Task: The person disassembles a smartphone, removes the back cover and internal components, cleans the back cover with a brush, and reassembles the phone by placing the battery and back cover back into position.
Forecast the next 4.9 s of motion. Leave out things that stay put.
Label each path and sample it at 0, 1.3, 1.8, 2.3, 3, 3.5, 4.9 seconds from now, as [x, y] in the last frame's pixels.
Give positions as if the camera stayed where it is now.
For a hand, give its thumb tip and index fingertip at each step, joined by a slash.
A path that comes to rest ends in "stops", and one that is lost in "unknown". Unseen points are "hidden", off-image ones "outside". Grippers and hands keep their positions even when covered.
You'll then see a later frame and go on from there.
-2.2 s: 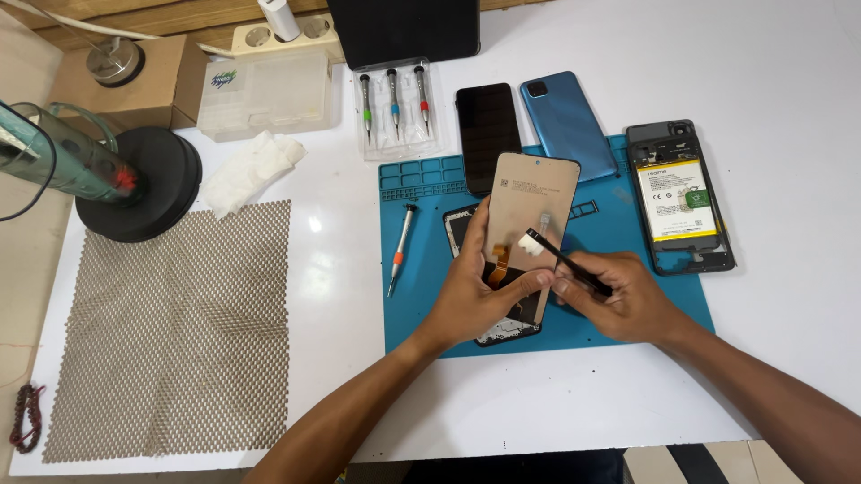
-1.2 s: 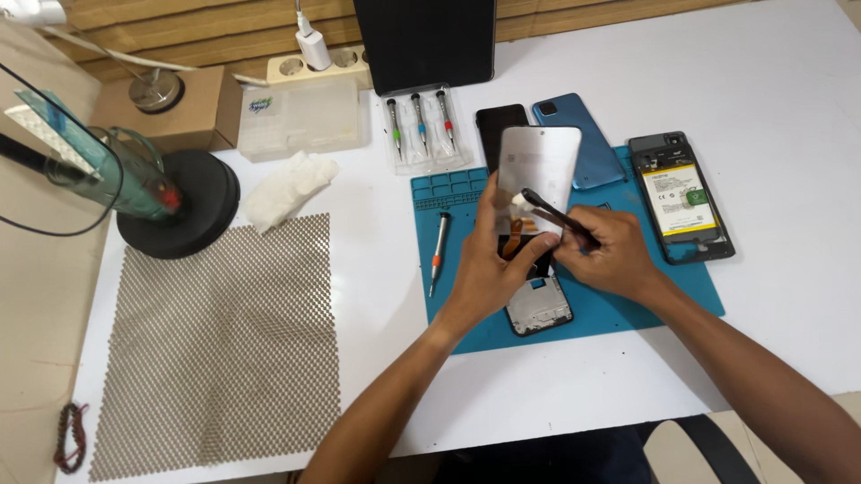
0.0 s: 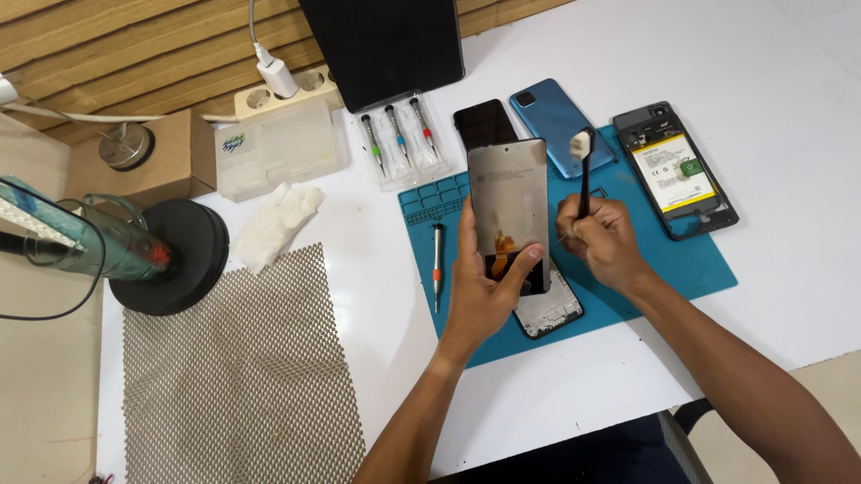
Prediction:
phone display panel with orange flex cable: [511, 215] [483, 212] [506, 212] [505, 222] [530, 228] [528, 228] [467, 212]
black toothbrush with white bristles: [585, 195] [581, 201] [549, 233] [612, 179] [634, 161] [623, 162] [576, 204]
left hand: [540, 253]/[481, 190] [512, 238]/[460, 185] [527, 250]/[473, 182] [528, 257]/[477, 188] [541, 270]/[503, 196] [531, 272]/[500, 196] [495, 236]/[454, 196]
right hand: [575, 230]/[576, 237] [551, 228]/[545, 219] [540, 245]/[538, 238] [593, 188]/[587, 203] [598, 187]/[586, 196] [598, 187]/[583, 201] [554, 237]/[545, 235]

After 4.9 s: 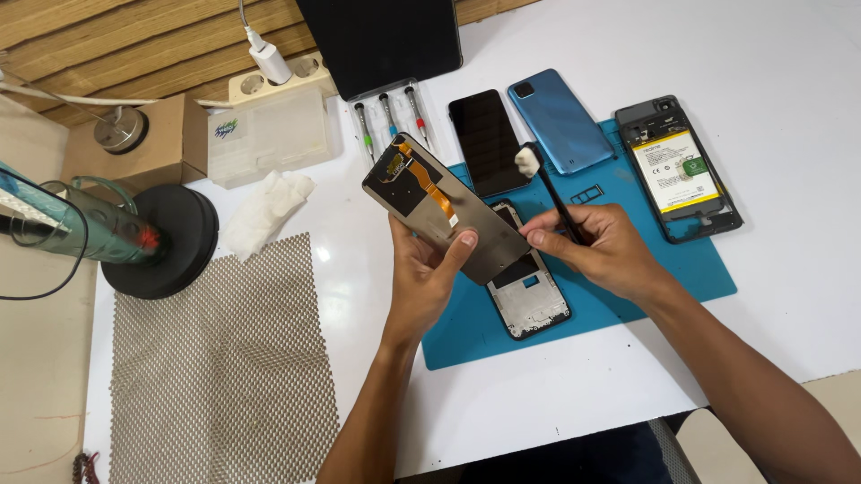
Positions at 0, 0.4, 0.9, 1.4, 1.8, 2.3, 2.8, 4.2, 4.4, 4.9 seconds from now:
phone display panel with orange flex cable: [445, 210] [458, 213] [465, 213] [463, 210] [455, 208] [457, 210] [468, 221] [500, 249] stops
black toothbrush with white bristles: [558, 204] [540, 220] [538, 230] [558, 223] [567, 207] [538, 231] [559, 211] [612, 178] [591, 189] [569, 215]
left hand: [470, 235]/[431, 192] [485, 244]/[446, 194] [487, 248]/[452, 196] [484, 243]/[446, 194] [472, 241]/[433, 188] [479, 243]/[443, 196] [482, 255]/[445, 191] [496, 279]/[485, 205] stops
right hand: [534, 238]/[527, 235] [534, 245]/[535, 249] [540, 255]/[542, 265] [552, 244]/[562, 261] [552, 231]/[556, 242] [528, 249]/[529, 251] [552, 235]/[548, 246] [575, 203]/[569, 227] [545, 226]/[537, 223] [543, 228]/[549, 228]

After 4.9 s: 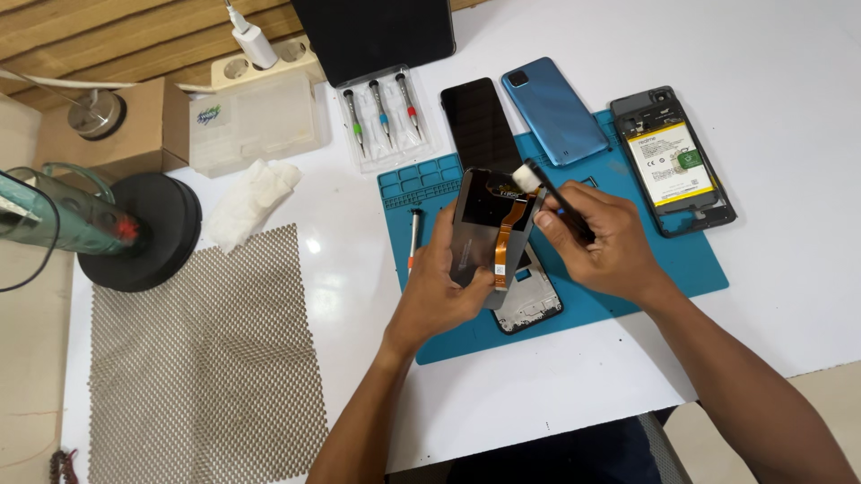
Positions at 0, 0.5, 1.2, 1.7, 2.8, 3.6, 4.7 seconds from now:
phone display panel with orange flex cable: [490, 238] [510, 245] [522, 254] [519, 244] [527, 247] [513, 231] [564, 216]
black toothbrush with white bristles: [562, 207] [622, 193] [700, 154] [659, 197] [644, 186] [687, 169] [775, 158]
left hand: [481, 274]/[472, 193] [491, 285]/[498, 204] [492, 296]/[509, 208] [494, 287]/[506, 204] [496, 288]/[510, 206] [499, 263]/[493, 194] [542, 253]/[536, 228]
right hand: [536, 221]/[542, 221] [570, 206]/[565, 196] [606, 151]/[597, 173] [579, 212]/[565, 209] [581, 197]/[587, 187] [636, 174]/[647, 150] [564, 228]/[606, 166]

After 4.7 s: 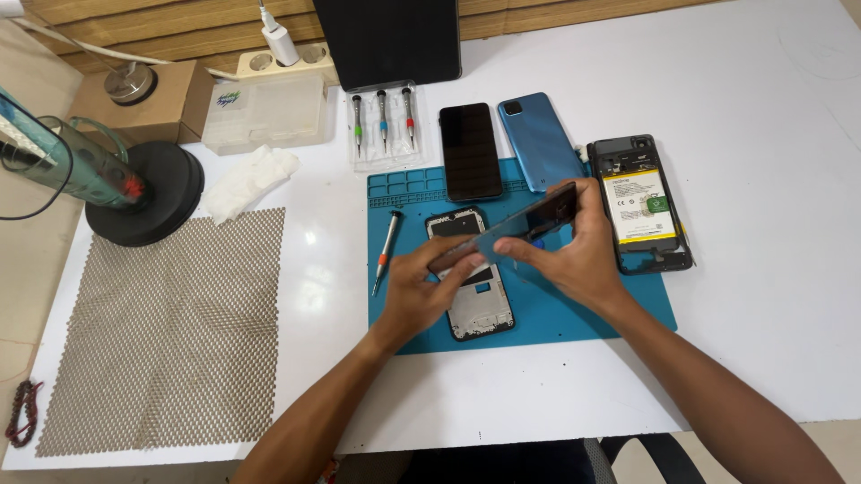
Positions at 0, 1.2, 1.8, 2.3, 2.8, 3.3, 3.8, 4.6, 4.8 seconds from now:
phone display panel with orange flex cable: [504, 234] [512, 240] [515, 246] [514, 241] [517, 248] [496, 236] [465, 201] [472, 207] [474, 208]
left hand: [478, 265]/[478, 241] [488, 271]/[486, 250] [492, 279]/[493, 252] [489, 274]/[486, 252] [496, 288]/[500, 262] [468, 256]/[460, 232] [481, 269]/[456, 212] [475, 257]/[474, 225] [477, 259]/[475, 225]
right hand: [502, 246]/[549, 195] [524, 233]/[558, 199] [533, 224]/[559, 198] [530, 226]/[557, 202] [515, 260]/[555, 200] [533, 215]/[545, 197] [511, 235]/[516, 222] [510, 242]/[504, 225] [511, 242]/[505, 229]

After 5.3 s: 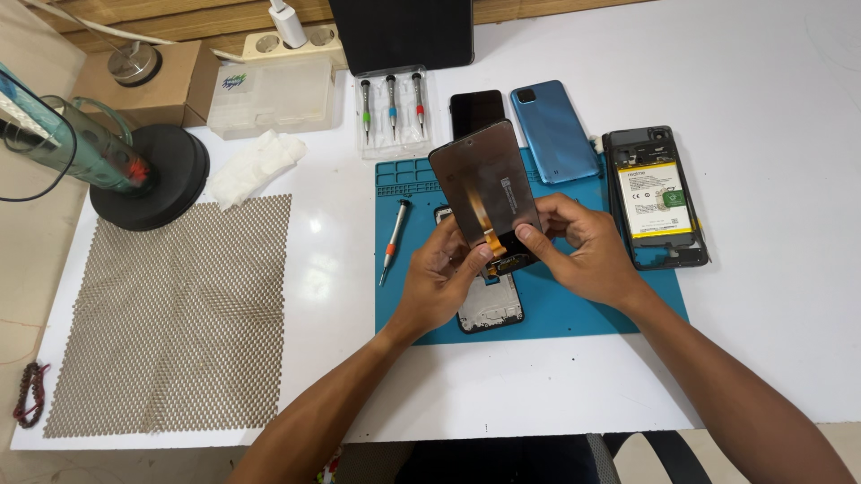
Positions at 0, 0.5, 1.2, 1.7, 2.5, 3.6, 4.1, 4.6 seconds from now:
phone display panel with orange flex cable: [488, 199] [484, 215] [474, 222] [463, 216] [467, 219] stops
black toothbrush with white bristles: [613, 202] [613, 202] [589, 163] [543, 191] [553, 183] [560, 179] [564, 174] [551, 183]
left hand: [488, 256]/[485, 214] [472, 247]/[477, 212] [472, 235]/[462, 197] [463, 232]/[451, 191] [468, 237]/[454, 194] stops
right hand: [521, 235]/[518, 224] [624, 159]/[627, 152] [584, 181]/[585, 151] [551, 209]/[536, 183] [564, 197]/[550, 173] [567, 195]/[553, 174] [573, 191]/[560, 170] [566, 196]/[553, 177]

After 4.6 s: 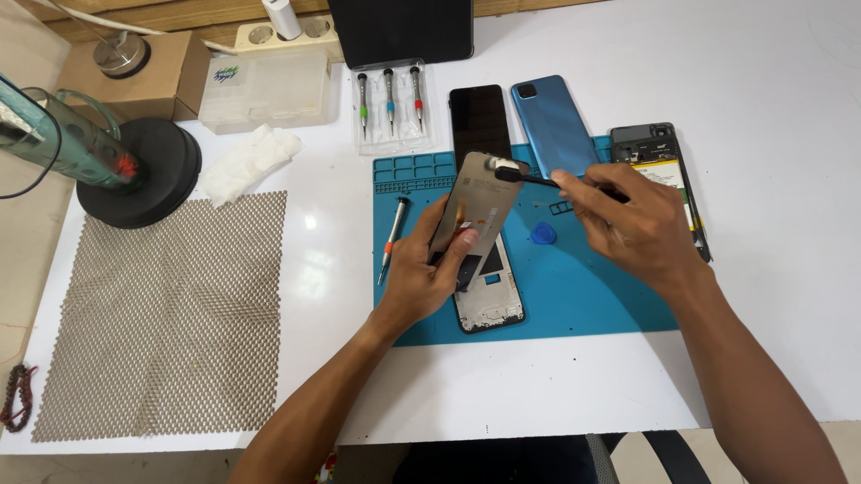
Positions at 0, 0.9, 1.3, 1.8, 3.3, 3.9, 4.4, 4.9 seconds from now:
phone display panel with orange flex cable: [474, 221] [479, 225] [470, 226] [478, 235] [493, 250] [495, 252] [497, 248] [487, 246]
black toothbrush with white bristles: [562, 186] [561, 191] [623, 181] [616, 180] stops
left hand: [473, 237]/[460, 193] [476, 245]/[464, 198] [465, 234]/[458, 199] [474, 239]/[470, 209] [489, 258]/[485, 210] [488, 259]/[486, 209] [488, 261]/[483, 207] [482, 260]/[480, 206]
right hand: [569, 195]/[557, 175] [557, 199]/[552, 178] [618, 172]/[622, 167] [585, 194]/[604, 166] [553, 225]/[542, 194] [557, 224]/[544, 200] [575, 199]/[550, 203] [561, 216]/[547, 218]

